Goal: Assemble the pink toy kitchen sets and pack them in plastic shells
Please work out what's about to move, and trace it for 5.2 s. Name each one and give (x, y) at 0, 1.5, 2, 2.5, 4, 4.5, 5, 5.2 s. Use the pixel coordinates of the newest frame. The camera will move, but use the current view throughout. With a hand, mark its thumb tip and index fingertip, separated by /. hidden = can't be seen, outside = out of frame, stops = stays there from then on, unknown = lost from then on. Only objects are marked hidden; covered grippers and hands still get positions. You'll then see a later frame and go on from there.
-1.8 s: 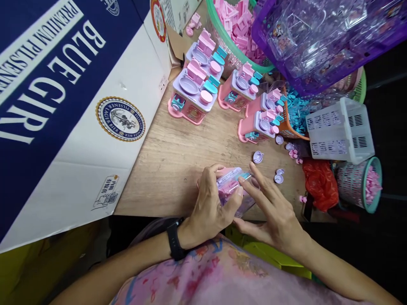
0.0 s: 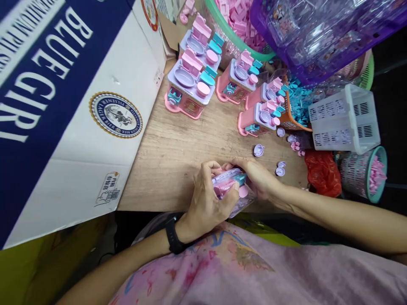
pink toy kitchen set: (259, 118) (258, 121) (234, 161) (234, 161) (241, 184) (231, 186) stops
clear plastic shell: hidden hidden hidden (318, 114) (253, 174) (259, 179) (245, 187) (243, 186)
right hand: (226, 161)/(227, 169) (251, 115)/(270, 108) (290, 120)/(283, 115) (321, 113)/(318, 111) (265, 181)/(257, 184) (245, 194)/(263, 161) (234, 201)/(251, 171) (235, 202)/(251, 172)

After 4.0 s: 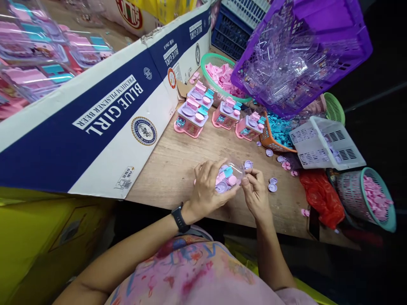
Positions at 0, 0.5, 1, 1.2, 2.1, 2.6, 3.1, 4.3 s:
pink toy kitchen set: (224, 179) (217, 182) (216, 184) (216, 184) (214, 183) (212, 184) (216, 190) (216, 192)
clear plastic shell: (234, 174) (240, 178) (229, 184) (228, 184) (224, 182) (221, 188) (223, 193) (222, 197)
left hand: (237, 185)/(227, 162) (222, 197)/(210, 163) (221, 202)/(209, 167) (218, 203)/(209, 168) (217, 202)/(210, 166) (220, 185)/(213, 170) (221, 190)/(211, 176) (217, 186)/(211, 181)
right hand: (244, 178)/(242, 186) (229, 190)/(243, 165) (221, 198)/(233, 171) (221, 199)/(233, 172) (220, 199)/(230, 171) (219, 209)/(229, 179) (221, 160)/(215, 179) (220, 174)/(219, 182)

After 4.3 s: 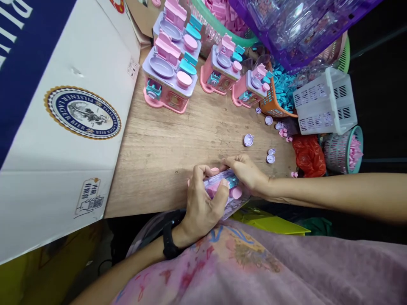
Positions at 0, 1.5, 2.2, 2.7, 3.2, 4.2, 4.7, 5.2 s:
pink toy kitchen set: (168, 78) (199, 147) (198, 149) (205, 145) (212, 157) (223, 167) (222, 172) (221, 172)
clear plastic shell: hidden hidden hidden (297, 93) (250, 173) (233, 177) (227, 176) (226, 178)
right hand: (221, 162)/(222, 173) (234, 169)/(221, 135) (277, 57)/(275, 59) (314, 101)/(322, 86) (253, 145)/(247, 143) (223, 190)/(228, 155) (221, 191)/(224, 153) (226, 198)/(224, 157)

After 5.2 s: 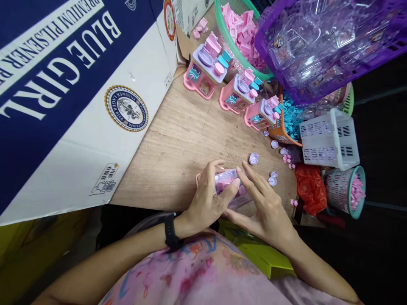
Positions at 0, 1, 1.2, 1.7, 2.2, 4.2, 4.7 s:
pink toy kitchen set: (224, 186) (227, 193) (228, 193) (226, 192) (225, 193) hidden hidden
clear plastic shell: (233, 189) (234, 198) (235, 197) (233, 198) (232, 197) hidden hidden
pink toy kitchen set: (206, 68) (206, 68) (206, 68) (206, 68) (206, 68) (213, 85) (241, 175)
left hand: (237, 182)/(225, 164) (236, 187)/(227, 175) (235, 188)/(226, 175) (234, 186)/(224, 178) (234, 189)/(221, 177) unknown
right hand: (230, 208)/(235, 168) (230, 166)/(230, 177) (228, 165)/(229, 178) (228, 171)/(232, 177) (226, 168)/(227, 181) (202, 94)/(212, 62) (269, 97)/(264, 94)

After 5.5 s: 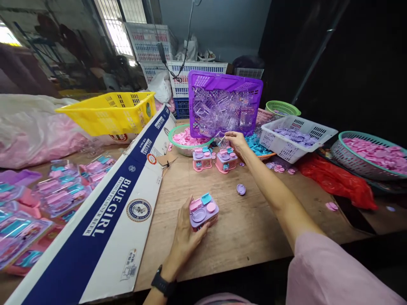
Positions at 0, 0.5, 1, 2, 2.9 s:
pink toy kitchen set: (203, 212) (197, 218) (195, 218) (199, 227) (199, 231)
clear plastic shell: (222, 140) (203, 191) (207, 200) (201, 223) (202, 230)
left hand: (205, 221)/(191, 198) (210, 213)/(189, 189) (207, 229)/(181, 200) (207, 238)/(184, 218) (198, 225)/(193, 220)
right hand: (224, 139)/(224, 136) (216, 179)/(213, 177) (200, 215)/(205, 182) (203, 236)/(201, 206) (201, 195)/(205, 206)

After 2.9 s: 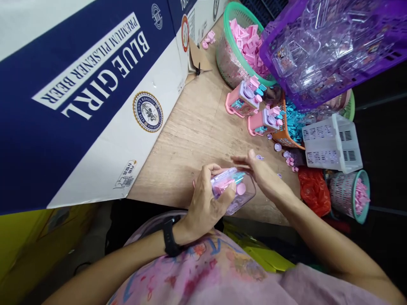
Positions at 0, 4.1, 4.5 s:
pink toy kitchen set: (245, 98) (200, 123) (204, 160)
left hand: (235, 185)/(222, 170) (220, 128)/(214, 93) (220, 169)/(217, 135)
right hand: (248, 151)/(231, 159) (316, 101)/(313, 105) (324, 122)/(319, 124)

